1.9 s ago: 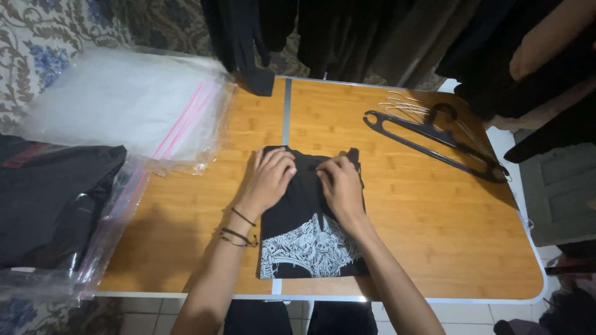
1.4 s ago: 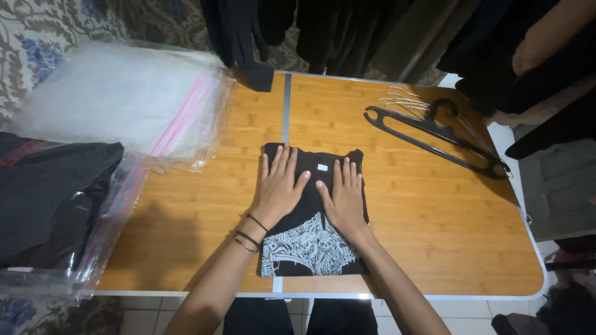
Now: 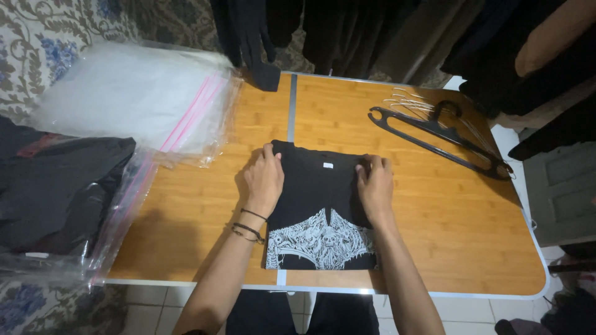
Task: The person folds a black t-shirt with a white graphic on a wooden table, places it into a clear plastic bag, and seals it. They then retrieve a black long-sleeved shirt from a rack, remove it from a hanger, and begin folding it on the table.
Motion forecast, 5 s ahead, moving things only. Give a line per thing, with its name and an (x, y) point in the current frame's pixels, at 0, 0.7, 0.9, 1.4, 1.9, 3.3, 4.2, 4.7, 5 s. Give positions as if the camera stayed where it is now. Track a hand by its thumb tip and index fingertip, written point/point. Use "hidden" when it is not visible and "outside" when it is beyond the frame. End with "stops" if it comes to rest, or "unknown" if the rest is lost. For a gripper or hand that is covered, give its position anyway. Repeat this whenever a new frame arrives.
clear plastic bag: hidden hidden hidden hidden hidden hidden (144, 105) (168, 113) (205, 116)
left hand: (279, 154)/(270, 147) (301, 183)/(272, 160) (301, 175)/(275, 148) (311, 185)/(291, 158) (311, 220)/(288, 193) (212, 162)/(204, 145) (201, 145)/(190, 131) (194, 141)/(183, 127) (190, 140)/(186, 130)
right hand: (360, 166)/(367, 157) (322, 180)/(347, 160) (325, 177)/(348, 158) (332, 177)/(352, 155) (319, 211)/(328, 189) (251, 172)/(256, 158) (221, 128)/(224, 131) (251, 126)/(257, 133) (298, 144)/(301, 149)

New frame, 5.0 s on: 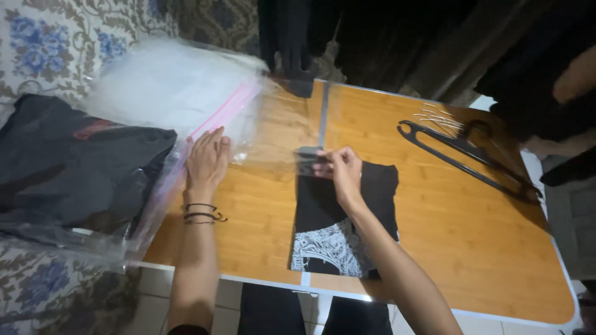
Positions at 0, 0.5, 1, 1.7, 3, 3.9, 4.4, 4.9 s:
black t-shirt with white graphic: (346, 214) (346, 214) (348, 217) (367, 226) (470, 275) (491, 313) (485, 311) (514, 305)
clear plastic bag: (240, 116) (300, 159) (306, 162) (308, 162) (347, 183) (358, 187) stops
left hand: (225, 138)/(221, 129) (238, 148)/(226, 131) (309, 202)/(304, 178) (309, 207)/(305, 183) (375, 271)/(377, 249) (460, 278)/(462, 268) (497, 288)/(501, 261) (478, 257)/(490, 217)
right hand: (331, 153)/(334, 158) (392, 193)/(391, 201) (389, 224)/(404, 212) (395, 223)/(393, 214) (522, 269)/(504, 256) (484, 297)/(469, 277) (506, 324)/(479, 295) (540, 297)/(503, 263)

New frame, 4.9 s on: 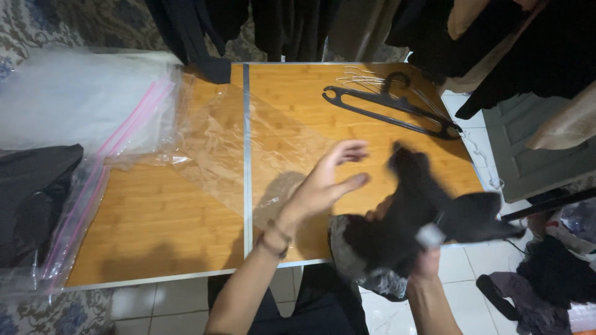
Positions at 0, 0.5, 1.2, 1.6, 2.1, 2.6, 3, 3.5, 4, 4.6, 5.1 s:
black t-shirt with white graphic: (405, 228) (397, 200) (410, 211) (385, 231) (362, 253) (337, 275) (344, 278) (345, 279) (340, 278) (332, 265) (326, 231)
clear plastic bag: (255, 154) (255, 154) (255, 154) (246, 167) (246, 177) (241, 188) (244, 186) (247, 180) (245, 187) (263, 167) (317, 176)
left hand: (371, 194)/(376, 155) (357, 251)/(360, 251) (305, 227)/(305, 210) (285, 215)/(285, 209) (276, 205)/(277, 201) (295, 222)/(296, 214) (301, 217)/(300, 210) (304, 232)/(302, 221) (299, 220)/(300, 208) (326, 260)/(335, 255) (409, 281)/(409, 273)
right hand: (432, 216)/(403, 195) (431, 177)/(399, 163) (445, 185)/(415, 173) (394, 200)/(383, 189) (349, 222)/(340, 214) (318, 249)/(316, 209) (325, 248)/(318, 208) (326, 251)/(316, 193) (317, 262)/(299, 218) (319, 251)/(295, 201) (322, 205)/(342, 169)

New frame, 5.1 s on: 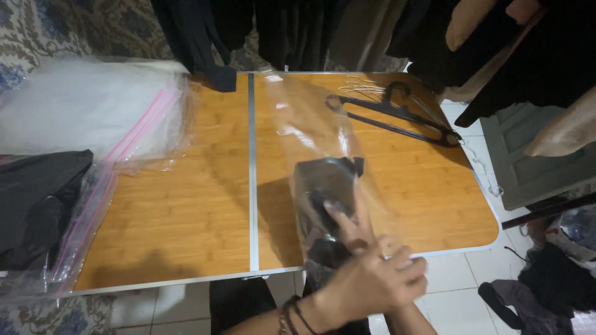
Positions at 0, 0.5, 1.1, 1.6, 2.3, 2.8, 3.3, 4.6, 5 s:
black t-shirt with white graphic: (331, 233) (382, 197) (383, 193) (373, 185) (337, 199) (312, 203) (304, 222) (327, 222) (328, 222)
clear plastic bag: (326, 177) (406, 160) (402, 165) (386, 171) (351, 197) (326, 208) (314, 221) (332, 227) (333, 229)
left hand: (412, 282)/(412, 274) (385, 267)/(356, 215) (375, 275)/(331, 222) (350, 248)/(316, 190) (287, 202)/(306, 181) (274, 206)/(296, 187) (285, 214)/(312, 200) (244, 172)/(281, 171) (277, 181)/(260, 171)
right hand: (327, 207)/(347, 172) (391, 171)/(372, 165) (382, 225)/(371, 207) (375, 168)/(388, 152) (325, 177)/(346, 136) (306, 186)/(303, 146) (319, 174)/(316, 151) (298, 228)/(303, 193) (303, 222)/(304, 191)

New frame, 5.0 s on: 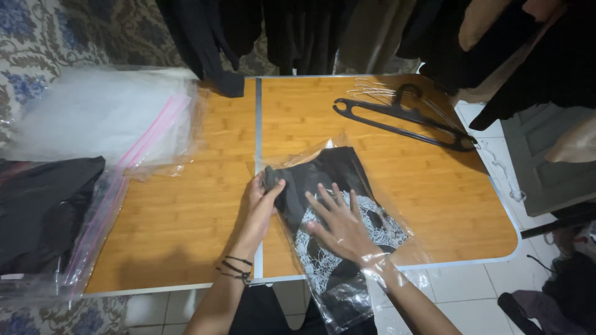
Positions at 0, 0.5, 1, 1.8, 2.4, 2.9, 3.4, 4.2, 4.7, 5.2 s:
black t-shirt with white graphic: (333, 223) (334, 222) (332, 222) (315, 193) (316, 195) (302, 137) (274, 69) (272, 174) stops
clear plastic bag: (339, 231) (338, 230) (337, 231) (317, 206) (316, 202) (304, 139) (277, 70) (280, 197) (276, 193) (276, 193)
left hand: (282, 183)/(265, 172) (273, 180)/(266, 171) (280, 176)/(268, 165) (271, 205)/(245, 194) (274, 205)/(266, 191) (259, 127)/(266, 141) (221, 56)/(236, 64) (231, 234)/(229, 223) (271, 186)/(259, 161) (260, 179)/(252, 156)
right hand: (307, 225)/(309, 193) (305, 252)/(302, 220) (321, 293)/(314, 257) (375, 211)/(388, 201) (363, 206)/(363, 201) (364, 113)/(358, 116) (342, 43)/(331, 52) (347, 212)/(353, 224) (285, 187)/(289, 159) (298, 177)/(300, 153)

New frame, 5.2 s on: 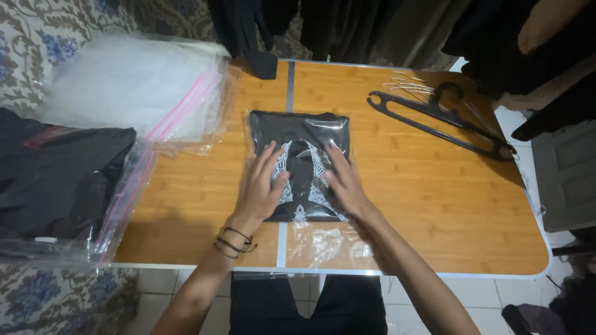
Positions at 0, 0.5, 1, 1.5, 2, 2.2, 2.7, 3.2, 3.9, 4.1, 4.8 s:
left hand: (287, 173)/(281, 149) (284, 253)/(283, 234) (280, 227)/(281, 221) (261, 222)/(265, 193) (265, 227)/(268, 192) (274, 228)/(265, 193) (276, 230)/(266, 195) (279, 239)/(272, 205) (255, 289)/(262, 270) (253, 294)/(264, 273) (243, 265)/(247, 259)
right hand: (324, 175)/(328, 150) (301, 284)/(300, 279) (294, 267)/(279, 234) (277, 232)/(269, 215) (285, 225)/(275, 218) (284, 228)/(279, 219) (286, 235)/(284, 212) (296, 261)/(297, 228) (389, 269)/(367, 246) (405, 283)/(372, 251) (384, 254)/(381, 253)

